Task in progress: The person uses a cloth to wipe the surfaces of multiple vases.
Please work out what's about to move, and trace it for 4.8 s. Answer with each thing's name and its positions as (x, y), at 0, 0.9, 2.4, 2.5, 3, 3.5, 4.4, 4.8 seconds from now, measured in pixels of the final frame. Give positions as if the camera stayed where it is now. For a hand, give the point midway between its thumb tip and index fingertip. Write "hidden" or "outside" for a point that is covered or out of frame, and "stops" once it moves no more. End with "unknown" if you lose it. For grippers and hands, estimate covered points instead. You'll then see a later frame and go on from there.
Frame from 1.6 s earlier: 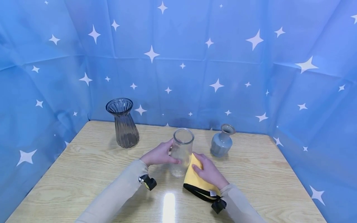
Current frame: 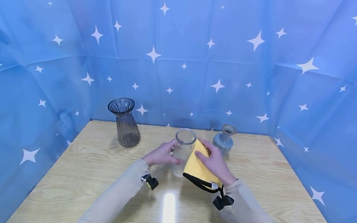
yellow cloth with black trim: (199, 168) (203, 162) (201, 180) (201, 178) (203, 160) (203, 162) (202, 183) (201, 186)
right hand: (201, 145) (203, 140) (199, 159) (200, 156) (201, 140) (203, 138) (199, 157) (198, 165)

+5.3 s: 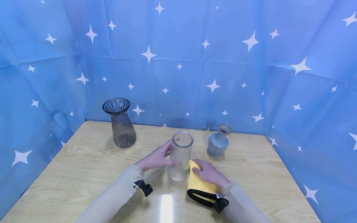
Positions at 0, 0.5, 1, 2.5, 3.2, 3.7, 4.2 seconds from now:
yellow cloth with black trim: (201, 185) (205, 176) (198, 165) (197, 184) (199, 178) (198, 161) (197, 166)
right hand: (196, 165) (202, 153) (198, 141) (195, 163) (197, 155) (200, 139) (199, 142)

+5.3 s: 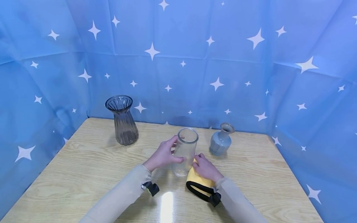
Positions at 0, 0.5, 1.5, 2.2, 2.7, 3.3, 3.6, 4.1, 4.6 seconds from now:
yellow cloth with black trim: (199, 182) (202, 173) (203, 173) (206, 181) (216, 178) (202, 176) (202, 168) (202, 159) (195, 174)
right hand: (197, 160) (200, 149) (202, 146) (203, 159) (213, 154) (203, 151) (206, 140) (209, 132) (205, 147)

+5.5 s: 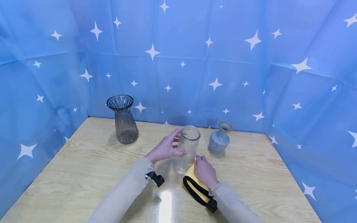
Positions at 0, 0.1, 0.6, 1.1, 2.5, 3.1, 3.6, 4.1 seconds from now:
yellow cloth with black trim: (195, 185) (195, 184) (201, 174) (202, 160) (197, 186) (203, 180) (200, 171) (202, 157)
right hand: (200, 160) (200, 161) (202, 148) (204, 137) (198, 162) (204, 157) (201, 148) (203, 134)

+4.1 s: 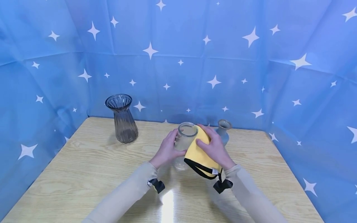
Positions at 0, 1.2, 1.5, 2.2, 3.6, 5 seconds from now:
yellow cloth with black trim: (201, 155) (198, 175) (197, 177) (198, 171) (200, 178) (202, 157)
right hand: (201, 132) (196, 153) (196, 158) (199, 149) (198, 159) (202, 134)

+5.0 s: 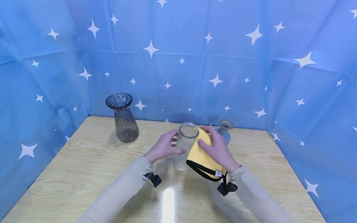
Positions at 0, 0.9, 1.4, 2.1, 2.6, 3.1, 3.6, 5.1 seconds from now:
yellow cloth with black trim: (203, 158) (198, 168) (199, 179) (200, 174) (202, 161) (202, 155) (203, 160) (206, 178)
right hand: (203, 135) (202, 146) (197, 157) (199, 152) (203, 136) (207, 129) (202, 137) (201, 157)

